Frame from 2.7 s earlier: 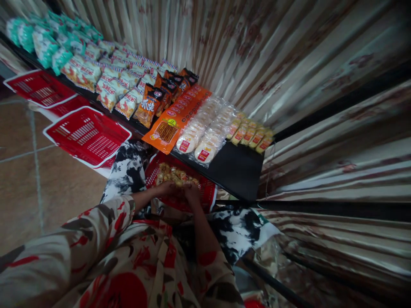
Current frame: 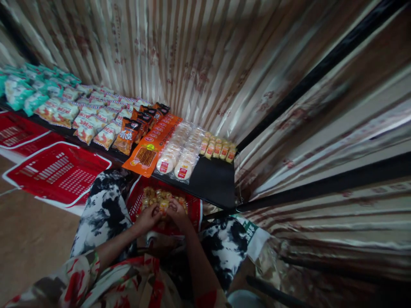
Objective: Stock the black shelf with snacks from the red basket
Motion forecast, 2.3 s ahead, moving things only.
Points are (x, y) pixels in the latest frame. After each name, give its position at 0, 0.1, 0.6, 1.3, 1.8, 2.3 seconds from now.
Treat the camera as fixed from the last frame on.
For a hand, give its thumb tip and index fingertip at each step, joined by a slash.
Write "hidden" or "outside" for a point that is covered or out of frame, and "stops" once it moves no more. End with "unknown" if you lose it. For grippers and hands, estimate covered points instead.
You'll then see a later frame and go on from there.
small yellow snack packet with red label: (164, 205) (166, 204) (194, 191) (220, 157) (223, 152) (222, 150)
left hand: (162, 212)/(161, 211) (165, 211)/(164, 210) (190, 195)/(190, 193) (217, 165)/(217, 162) (221, 158)/(220, 157) (223, 160)/(223, 157)
right hand: (165, 209)/(166, 202) (167, 209)/(167, 201) (194, 195)/(196, 187) (221, 162)/(223, 160) (222, 161)/(225, 156) (218, 160)/(223, 155)

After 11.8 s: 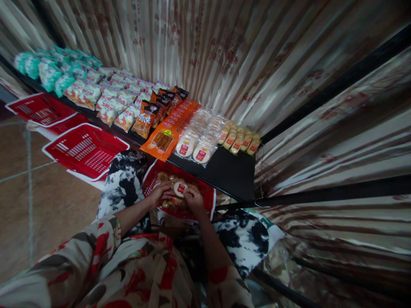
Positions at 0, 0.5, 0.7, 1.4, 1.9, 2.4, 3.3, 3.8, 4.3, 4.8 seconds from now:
round white rice cracker packet: (180, 189) (177, 190) (175, 189) (183, 173) (196, 162) (200, 160) (200, 158) stops
left hand: (171, 188)/(171, 183) (175, 190)/(173, 188) (173, 190)/(171, 186) (178, 173)/(177, 167) (191, 162)/(191, 155) (196, 159)/(196, 154) (197, 167)/(200, 165) stops
right hand: (185, 192)/(183, 193) (182, 193)/(180, 193) (181, 192)/(179, 186) (193, 178)/(191, 170) (205, 170)/(206, 161) (207, 168)/(210, 159) (206, 171)/(206, 162) stops

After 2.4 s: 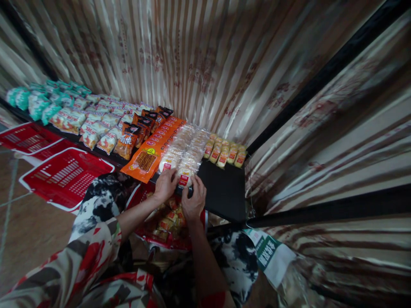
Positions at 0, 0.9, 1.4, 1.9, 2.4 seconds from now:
left hand: (178, 177)/(179, 171) (179, 186)/(184, 183) (179, 186)/(184, 182) stops

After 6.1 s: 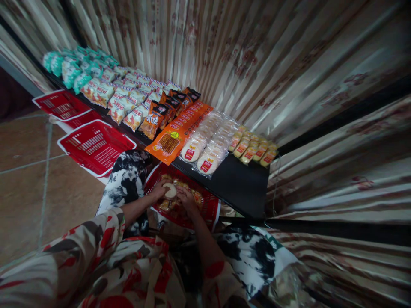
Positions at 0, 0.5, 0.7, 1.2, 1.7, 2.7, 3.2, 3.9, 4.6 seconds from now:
round white rice cracker packet: (170, 191) (171, 192) (172, 192) (172, 190) (173, 190) (176, 194) (186, 199) (178, 189) (180, 181)
left hand: (168, 190)/(171, 183) (168, 186)/(173, 182) (168, 190)/(173, 183) (174, 191)/(175, 183) (175, 191)/(174, 184) (173, 192)/(172, 185) (180, 203)/(181, 199) (176, 190)/(176, 187) (174, 181)/(174, 177)
right hand: (176, 193)/(174, 187) (176, 193)/(174, 189) (176, 193)/(174, 190) (172, 196)/(171, 192) (172, 195)/(170, 190) (178, 199)/(175, 194) (194, 197)/(195, 199) (182, 188)/(186, 184) (185, 187)/(186, 184)

